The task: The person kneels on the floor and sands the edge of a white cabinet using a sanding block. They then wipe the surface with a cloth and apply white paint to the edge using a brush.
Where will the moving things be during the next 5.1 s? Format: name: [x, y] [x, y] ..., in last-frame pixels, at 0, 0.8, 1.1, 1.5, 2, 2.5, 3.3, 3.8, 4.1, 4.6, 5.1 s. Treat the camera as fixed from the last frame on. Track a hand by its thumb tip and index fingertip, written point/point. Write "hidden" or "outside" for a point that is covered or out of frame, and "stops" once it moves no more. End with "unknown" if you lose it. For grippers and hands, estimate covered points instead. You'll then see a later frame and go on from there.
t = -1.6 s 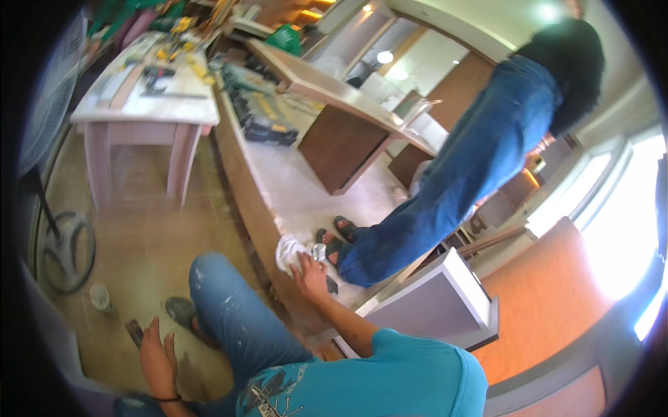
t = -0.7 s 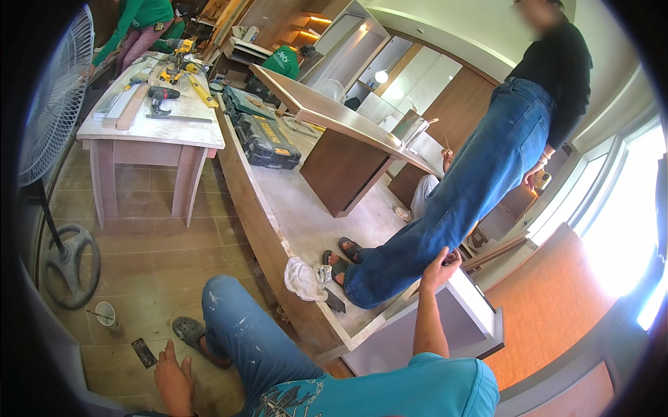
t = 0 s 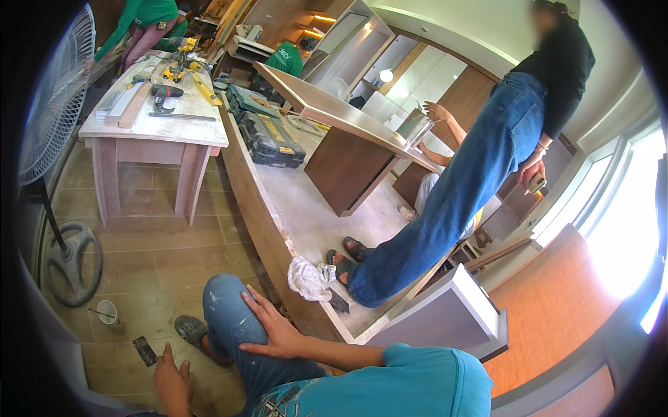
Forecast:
white paper cup: [107, 313] [107, 313] [107, 313] [107, 313] [107, 313] [105, 312] [90, 262] [134, 254] [132, 255] [124, 280] [122, 268]
thin paintbrush: [100, 313] [100, 313] [100, 313] [100, 313] [100, 313] [90, 295] [67, 246] [123, 279] [128, 301] [130, 310] [94, 309]
left hand: [186, 367]/[165, 345] [184, 370]/[162, 346] [185, 370]/[162, 347] [192, 365]/[173, 352] [130, 329]/[113, 336] [118, 321]/[106, 322] [116, 269]/[75, 252] [140, 288]/[107, 258] [139, 295]/[127, 280] [133, 300]/[127, 289] [101, 301]/[98, 298]

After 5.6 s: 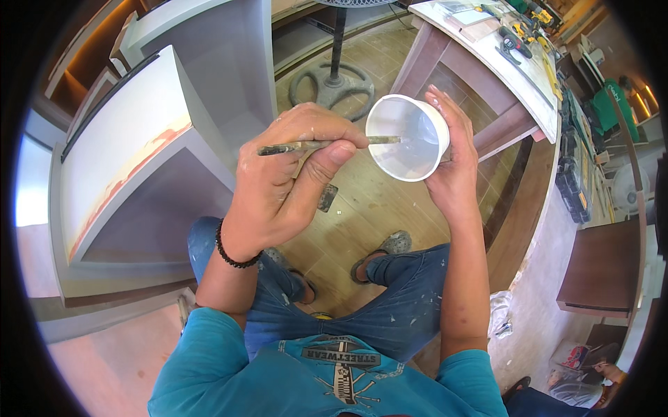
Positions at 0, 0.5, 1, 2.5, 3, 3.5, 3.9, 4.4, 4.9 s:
white paper cup: [407, 138] [429, 116] [330, 131] [321, 168] [324, 166] [321, 166] [321, 165] [324, 162] [327, 160]
thin paintbrush: [332, 144] [349, 127] [85, 204] [102, 160] [107, 159] [111, 155] [110, 158] stops
left hand: [347, 148]/[356, 144] [326, 150]/[332, 132] [55, 287]/[48, 263] [74, 173]/[84, 164] [77, 164]/[86, 161] [81, 161]/[96, 157] stops
right hand: [406, 148]/[426, 95] [404, 146]/[430, 99] [320, 165]/[334, 88] [325, 191]/[331, 109] [328, 190]/[331, 112] [327, 195]/[330, 112] [327, 197]/[331, 110] [331, 190]/[329, 110] [333, 189]/[333, 107]

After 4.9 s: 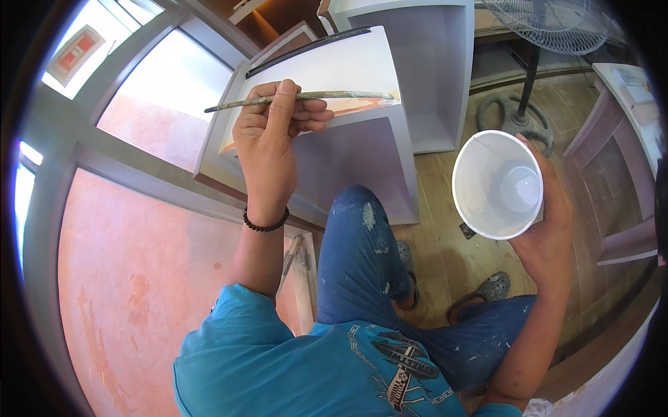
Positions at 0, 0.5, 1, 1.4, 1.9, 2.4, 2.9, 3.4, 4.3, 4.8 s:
thin paintbrush: [300, 96] [306, 97] [297, 101] [285, 107] [284, 107] [294, 102] [275, 112] [293, 96] [271, 114] [301, 93]
left hand: [286, 84]/[297, 89] [291, 86]/[303, 90] [283, 89]/[294, 94] [266, 98]/[278, 99] [277, 108]/[284, 96] [298, 103]/[300, 92] [279, 114]/[283, 104] [288, 91]/[296, 88] [263, 108]/[270, 106] [294, 86]/[304, 84]

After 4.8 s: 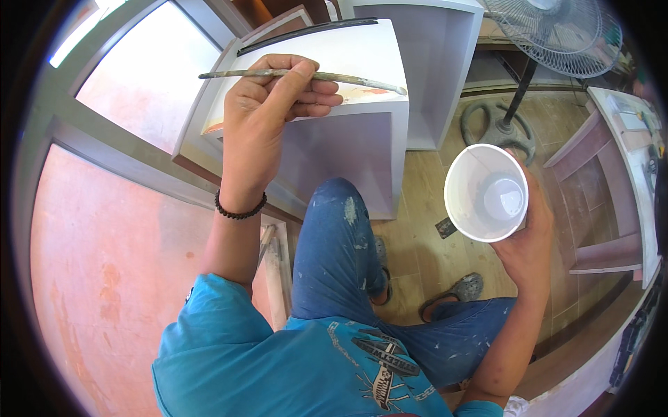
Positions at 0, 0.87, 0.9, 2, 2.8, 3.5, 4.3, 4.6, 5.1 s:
thin paintbrush: [305, 75] [300, 77] [297, 78] [308, 80] [238, 103] [236, 136] [302, 75] [299, 82] [225, 93]
left hand: [299, 66]/[308, 66] [300, 68]/[307, 70] [297, 69]/[304, 72] [314, 69]/[318, 75] [231, 92]/[241, 94] [255, 134]/[260, 121] [304, 66]/[314, 66] [300, 72]/[311, 76] [215, 89]/[229, 84]

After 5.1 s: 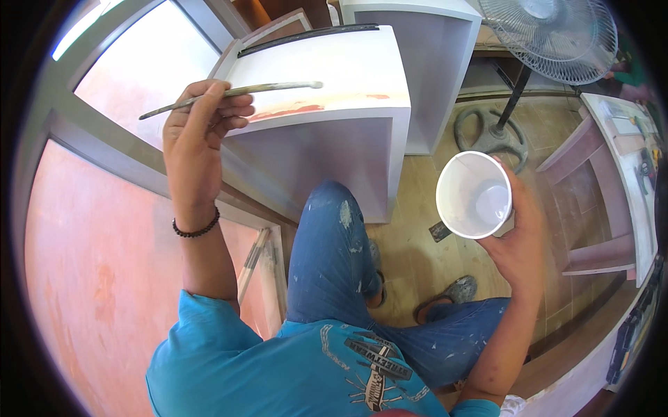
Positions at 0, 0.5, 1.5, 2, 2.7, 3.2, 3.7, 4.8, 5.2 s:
white paper cup: [475, 196] [476, 196] [479, 197] [496, 197] [493, 200] [492, 195] [451, 167] [380, 233] [403, 220]
thin paintbrush: [230, 93] [318, 81] [371, 216] [443, 182] [482, 177] [474, 190] [314, 178] [304, 217] [337, 198]
left hand: [220, 88]/[234, 84] [322, 70]/[326, 75] [386, 209]/[390, 190] [458, 200]/[454, 186] [480, 194]/[475, 179] [475, 203]/[467, 189] [305, 173]/[324, 167] [265, 213]/[291, 204] [296, 193]/[318, 181]
right hand: [472, 227]/[496, 163] [473, 230]/[499, 165] [478, 211]/[497, 158] [487, 196]/[508, 155] [481, 196]/[502, 153] [484, 194]/[507, 152] [434, 192]/[466, 137] [390, 273]/[414, 214] [395, 259]/[440, 198]

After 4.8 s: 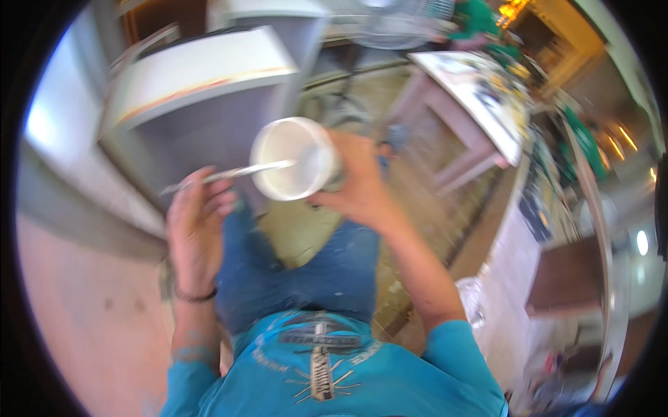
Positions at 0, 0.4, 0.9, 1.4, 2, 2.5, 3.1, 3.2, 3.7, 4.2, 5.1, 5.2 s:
white paper cup: [295, 160] [305, 152] [335, 161] [357, 145] [359, 77] [350, 83] [364, 83] stops
thin paintbrush: [228, 174] [242, 163] [266, 146] [180, 141] [86, 126] [98, 85] [154, 87] [150, 87] [159, 83] [138, 93] [140, 83] [146, 82]
left hand: [193, 179]/[212, 168] [208, 166]/[222, 154] [235, 151]/[250, 139] [136, 168]/[150, 137] [69, 156]/[81, 129] [77, 107]/[87, 89] [126, 87]/[141, 78] [124, 86]/[138, 78] [143, 74]/[154, 77] [120, 86]/[128, 88] [129, 80]/[135, 82] [130, 75]/[137, 76]
right hand: [311, 195]/[319, 130] [308, 189]/[328, 126] [330, 207]/[360, 136] [335, 187]/[356, 137] [333, 103]/[361, 73] [335, 99]/[360, 81] [346, 92]/[363, 83] [346, 91]/[362, 82] [340, 92]/[354, 85] [343, 93]/[357, 85] stops

